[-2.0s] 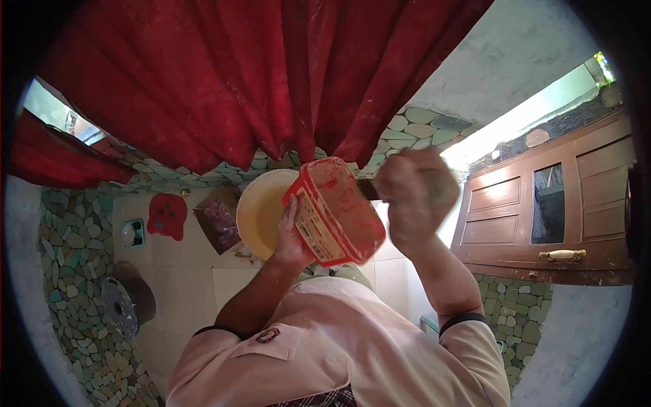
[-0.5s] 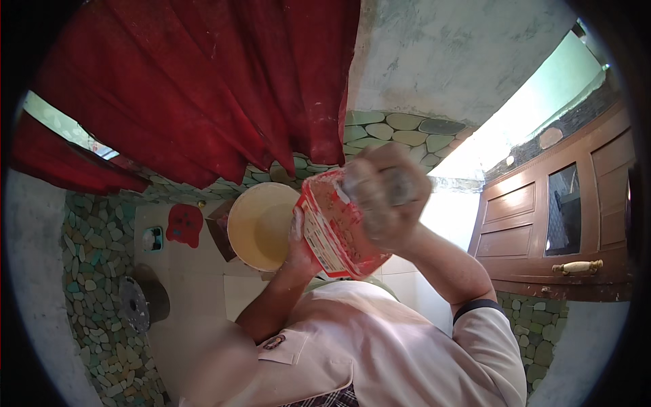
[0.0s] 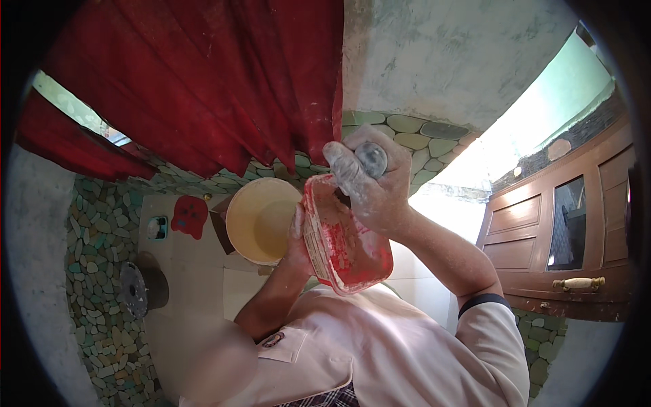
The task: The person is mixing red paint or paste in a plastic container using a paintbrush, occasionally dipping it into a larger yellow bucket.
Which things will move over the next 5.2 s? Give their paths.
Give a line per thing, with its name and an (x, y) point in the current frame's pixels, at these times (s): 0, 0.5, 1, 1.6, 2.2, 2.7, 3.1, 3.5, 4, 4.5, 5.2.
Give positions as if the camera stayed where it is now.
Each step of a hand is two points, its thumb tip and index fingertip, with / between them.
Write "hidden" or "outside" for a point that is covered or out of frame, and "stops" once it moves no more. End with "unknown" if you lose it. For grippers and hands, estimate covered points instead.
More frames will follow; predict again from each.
red plastic container: (344, 236) (334, 241) (343, 238) (348, 237) (350, 236) (349, 228) (336, 219) (328, 218) (330, 221) (333, 220) (328, 213)
putty knife with gray handle: (358, 178) (389, 199) (398, 208) (411, 194) (404, 192) (424, 190) (407, 205) (393, 216) (396, 208) (389, 205) (403, 203)
left hand: (291, 204)/(331, 187) (314, 211)/(352, 208) (318, 194)/(362, 190) (323, 201)/(359, 198) (310, 204)/(335, 189) (302, 207)/(341, 197) (281, 221)/(309, 196) (275, 227)/(297, 195) (278, 230)/(299, 196) (291, 230)/(301, 193) (275, 226)/(295, 190)
right hand: (334, 144)/(348, 161) (350, 196)/(364, 201) (374, 214)/(381, 214) (383, 190)/(385, 194) (361, 189)/(371, 194) (390, 189)/(398, 193) (412, 191)/(420, 199) (396, 231)/(401, 232) (385, 208)/(397, 213) (387, 206)/(393, 211) (392, 210)/(403, 210)

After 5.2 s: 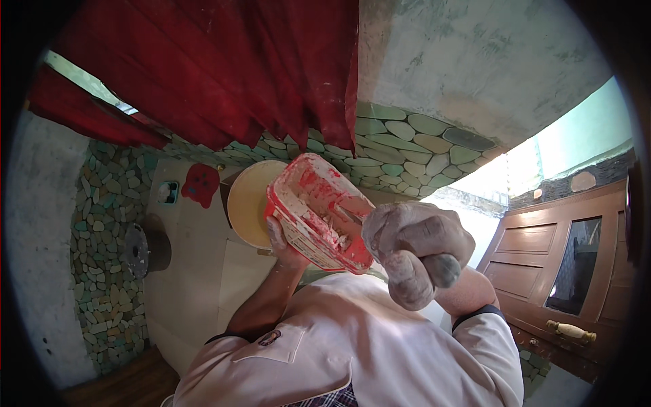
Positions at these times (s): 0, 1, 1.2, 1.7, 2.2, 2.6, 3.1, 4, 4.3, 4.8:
red plastic container: (320, 214) (321, 216) (321, 214) (321, 218) (319, 217) (319, 217) (314, 219) (320, 232) (322, 220) (297, 210)
putty knife with gray handle: (387, 236) (382, 223) (378, 219) (379, 227) (378, 231) (384, 232) (370, 220) (385, 219) (400, 227) (404, 199)
right hand: (371, 242)/(385, 242) (371, 229)/(388, 234) (378, 229)/(388, 229) (373, 232)/(382, 235) (365, 238)/(379, 243) (376, 245)/(390, 248) (341, 224)/(351, 224) (356, 215)/(370, 219) (377, 207)/(391, 210) (351, 214)/(375, 215)

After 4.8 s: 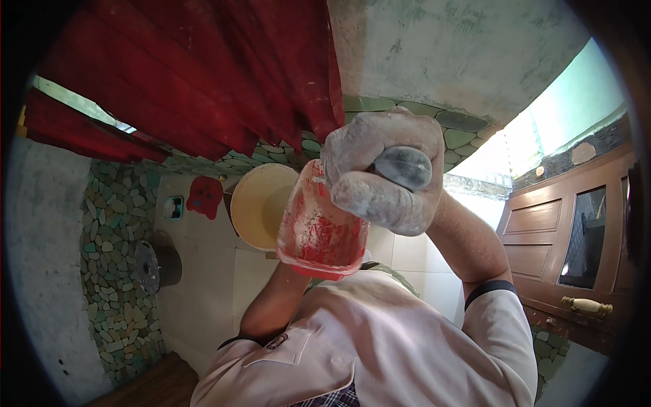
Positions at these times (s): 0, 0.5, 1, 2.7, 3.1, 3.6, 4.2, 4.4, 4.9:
red plastic container: (296, 208) (278, 202) (264, 198) (278, 210) (294, 229) (312, 226) (289, 225) (284, 223) (264, 210)
putty knife with gray handle: (378, 171) (354, 179) (434, 207) (425, 220) (436, 226) (380, 252) (326, 245) (322, 236) (359, 208)
right hand: (324, 189)/(354, 191) (328, 185)/(338, 189) (497, 184)/(483, 201) (487, 209)/(471, 220) (500, 216)/(483, 227) (432, 297)/(424, 275) (334, 303)/(334, 276) (349, 268)/(347, 250) (445, 185)/(416, 193)

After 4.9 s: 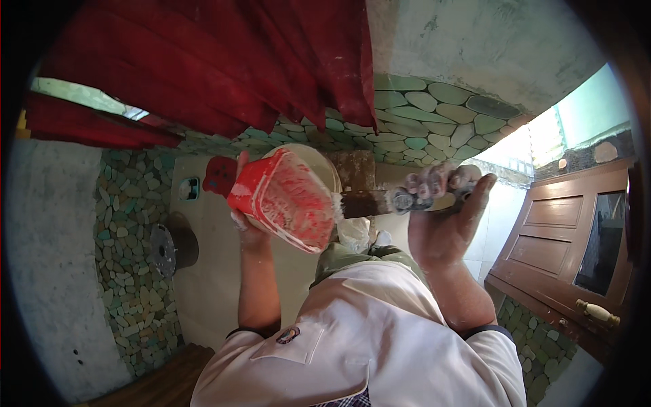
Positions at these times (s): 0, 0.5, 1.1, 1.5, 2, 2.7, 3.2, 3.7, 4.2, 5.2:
red plastic container: (285, 199) (290, 196) (276, 182) (264, 200) (275, 214) (308, 234) (308, 234) (285, 234) (283, 241) (284, 240)
putty knife with gray handle: (395, 201) (456, 206) (453, 202) (451, 204) (460, 208) (380, 176) (305, 185) (288, 192) (288, 206) (289, 203)
left hand: (226, 219)/(248, 154) (297, 189)/(277, 176) (248, 177)/(258, 169) (234, 198)/(254, 172) (246, 206)/(270, 175) (271, 206)/(306, 186) (273, 203)/(304, 198) (262, 203)/(283, 204) (275, 210)/(289, 219) (279, 208)/(292, 217)
right hand: (487, 180)/(458, 187) (524, 204)/(502, 207) (520, 197)/(498, 198) (514, 192)/(493, 192) (512, 195)/(511, 179) (408, 194)/(405, 182) (320, 210)/(322, 194) (281, 175)/(286, 173) (284, 189)/(287, 186) (294, 187)/(295, 198)

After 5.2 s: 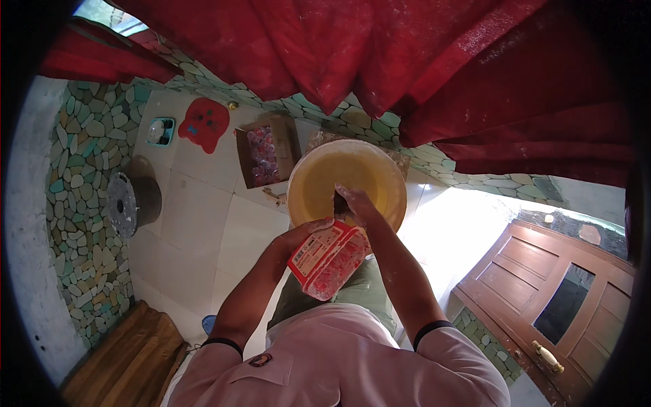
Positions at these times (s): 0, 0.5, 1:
putty knife with gray handle: (342, 213) (327, 214) (341, 218)
left hand: (329, 218)/(339, 230) (312, 216)/(328, 225) (309, 221)/(325, 229)
right hand: (338, 185)/(335, 197) (337, 178)/(333, 183) (340, 199)/(340, 196)

